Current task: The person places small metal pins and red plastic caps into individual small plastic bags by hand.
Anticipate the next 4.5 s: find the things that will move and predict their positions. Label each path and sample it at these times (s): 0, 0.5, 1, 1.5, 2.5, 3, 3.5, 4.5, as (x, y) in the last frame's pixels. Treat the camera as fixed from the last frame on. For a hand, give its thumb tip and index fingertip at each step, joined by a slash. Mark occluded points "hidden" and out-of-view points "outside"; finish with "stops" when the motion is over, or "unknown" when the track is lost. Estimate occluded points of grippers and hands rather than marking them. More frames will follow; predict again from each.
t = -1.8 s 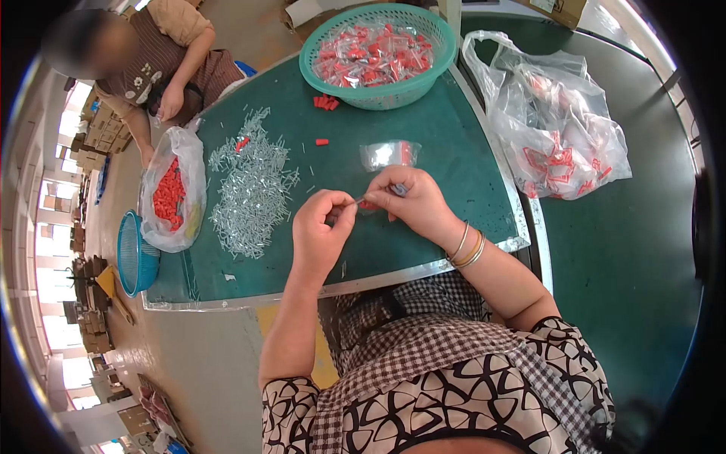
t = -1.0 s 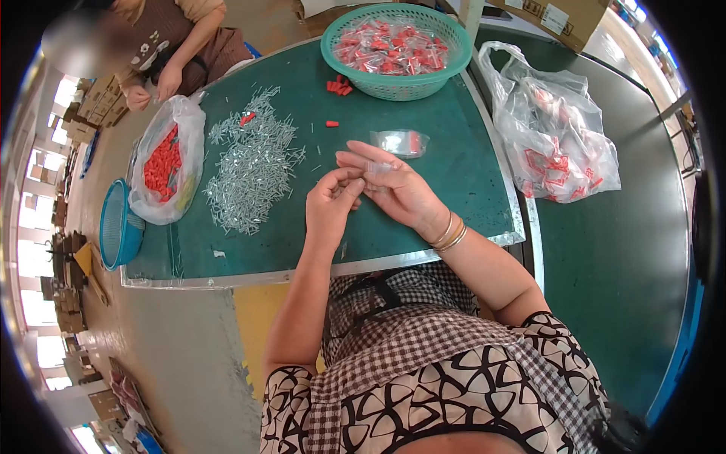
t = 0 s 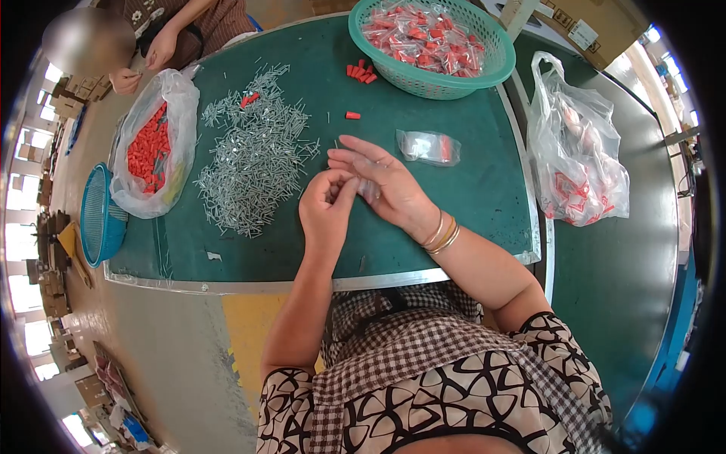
small clear plastic bag: (363, 185) (359, 180) (357, 179) (352, 174) (332, 188) (344, 195) (337, 187) (336, 180)
left hand: (353, 182)/(349, 176) (343, 177)/(343, 176) (350, 182)/(346, 183) (335, 175)/(336, 175) (331, 179)/(324, 165) (333, 187)/(336, 182) (327, 184)/(328, 179) (336, 191)/(332, 192)
right hand: (357, 159)/(341, 141) (356, 163)/(339, 141) (353, 170)/(333, 145) (368, 155)/(353, 136) (349, 184)/(346, 185) (343, 184)/(358, 196) (344, 181)/(339, 190) (347, 199)/(358, 196)

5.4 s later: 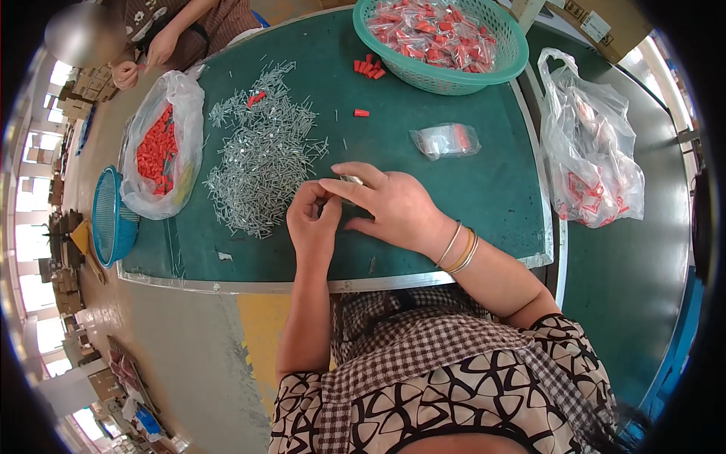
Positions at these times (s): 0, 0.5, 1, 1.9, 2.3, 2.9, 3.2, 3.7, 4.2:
small clear plastic bag: (338, 204) (352, 210) (352, 212) (353, 214) (357, 212) (361, 198) (363, 192) (366, 180) (368, 177)
left hand: (336, 197)/(335, 193) (333, 212)/(330, 206) (332, 212)/(327, 206) (329, 211)/(327, 209) (333, 222)/(343, 209) (339, 206)/(347, 196) (326, 192)/(332, 183) (363, 107)/(369, 100) (359, 62)/(358, 59)
right hand: (354, 224)/(335, 189) (352, 231)/(342, 198) (354, 231)/(342, 197) (350, 232)/(343, 200) (347, 231)/(341, 200) (352, 220)/(349, 188) (352, 214)/(349, 182) (353, 202)/(353, 168) (353, 198)/(353, 165)

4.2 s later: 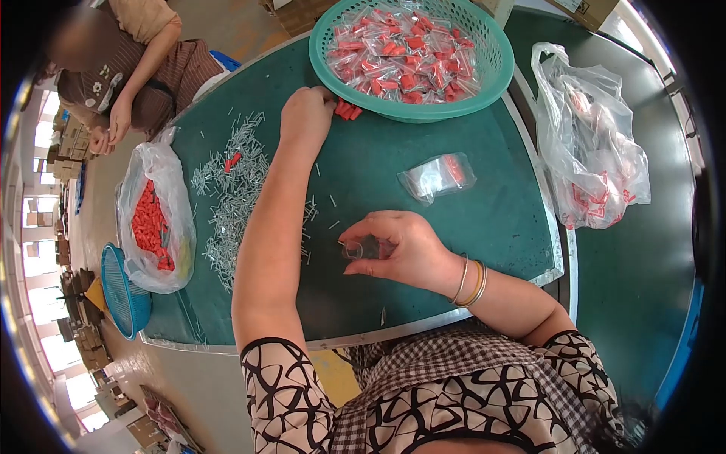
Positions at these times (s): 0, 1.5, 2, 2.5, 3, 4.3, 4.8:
small clear plastic bag: (362, 247) (367, 246) (363, 251) (363, 250) (361, 250) (349, 264) (350, 266)
pinch of small metal pins: hidden hidden hidden (241, 204) (264, 223) hidden hidden
left hand: (329, 102)/(328, 97) (320, 248)/(332, 228) (223, 182)/(220, 178) (239, 202)/(238, 196) (260, 228)/(260, 220) (335, 270)/(335, 265) (334, 266)/(332, 257)
right hand: (351, 272)/(344, 239) (355, 271)/(344, 238) (351, 274)/(342, 246) (353, 270)/(340, 245) (352, 271)/(340, 246) (353, 269)/(348, 256) (356, 261)/(352, 257)

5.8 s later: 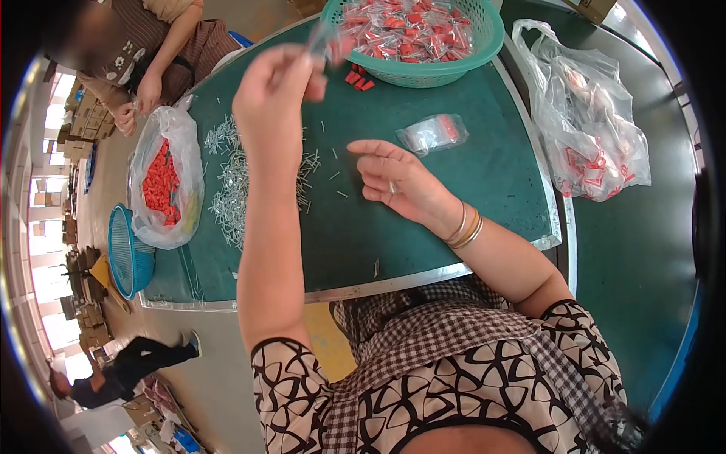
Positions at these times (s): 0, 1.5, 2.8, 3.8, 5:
small clear plastic bag: hidden (340, 176) (350, 203) (334, 193) (338, 220)
left hand: (310, 58)/(309, 49) (318, 182)/(320, 185) (343, 194)/(343, 187) (316, 189)/(311, 185) (324, 214)/(322, 213)
right hand: (369, 161)/(351, 150) (376, 164)/(361, 139) (347, 187)/(361, 197) (352, 191)/(353, 183) (350, 237)/(331, 207)

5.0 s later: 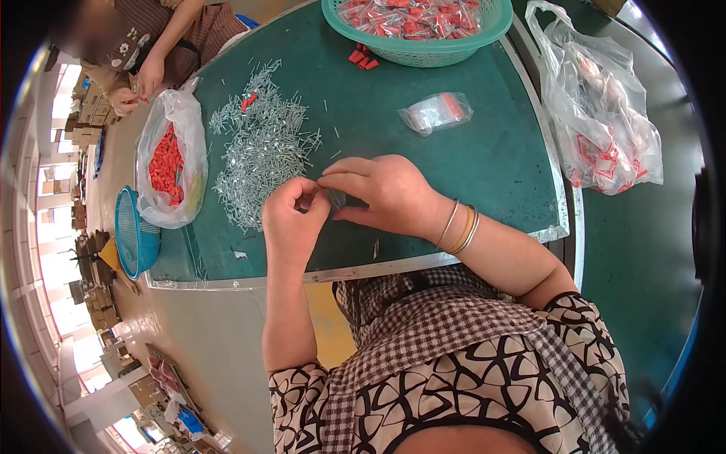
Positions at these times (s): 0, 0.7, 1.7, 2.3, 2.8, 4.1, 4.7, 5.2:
small clear plastic bag: (335, 199) (338, 199) (346, 194) (350, 194) (349, 204) (343, 185) (343, 186) (342, 192)
bunch of empty clear bags: hidden hidden hidden hidden (361, 194) (368, 179) hidden hidden
left hand: (321, 192)/(320, 192) (319, 191)/(319, 193) (323, 187)/(324, 186) (328, 206)/(341, 189) (339, 216)/(340, 206) (309, 146)/(306, 146) (308, 142)/(303, 133) (315, 136)/(306, 132)
right hand: (346, 217)/(326, 185) (344, 217)/(328, 180) (344, 208)/(333, 177) (340, 207)/(329, 180) (339, 235)/(324, 202) (339, 208)/(331, 176) stops

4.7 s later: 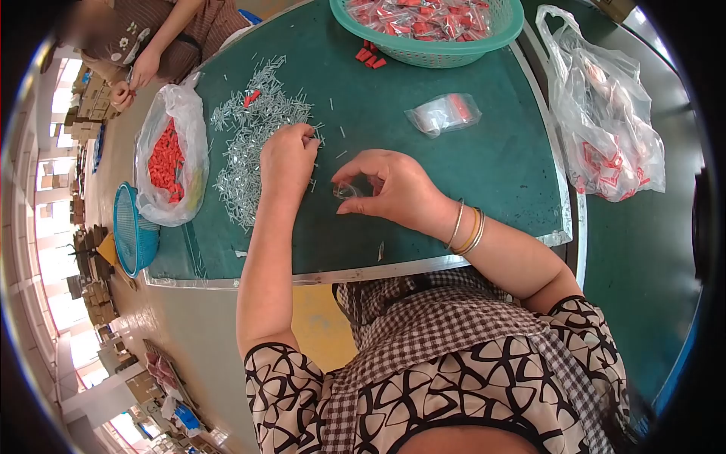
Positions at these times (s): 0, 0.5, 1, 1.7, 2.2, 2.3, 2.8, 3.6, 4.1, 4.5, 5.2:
small clear plastic bag: (351, 188) (350, 194) (350, 196) (350, 193) (355, 193) (351, 189) (367, 183) (364, 184) (352, 202) (354, 206) (349, 189)
pinch of small metal pins: (316, 135) (321, 130) (326, 153) (337, 199) (343, 193) (351, 192) (371, 185) hidden hidden hidden (351, 191)
left hand: (313, 141)/(308, 132) (321, 135)/(311, 130) (315, 136)/(310, 132) (332, 201)/(332, 195) (336, 196)/(333, 187) (328, 193)/(327, 183) (310, 158)/(309, 147) (345, 193)/(349, 181) (335, 208)/(334, 198) (337, 217)/(336, 206) (339, 76)/(338, 70)
right hand: (344, 212)/(338, 180) (345, 215)/(339, 183) (344, 217)/(338, 185) (349, 210)/(341, 176) (347, 214)/(340, 179) (346, 214)/(339, 178) (351, 219)/(353, 179) (353, 193)/(335, 155) (346, 230)/(331, 199) (349, 238)/(330, 202) (342, 217)/(332, 180)

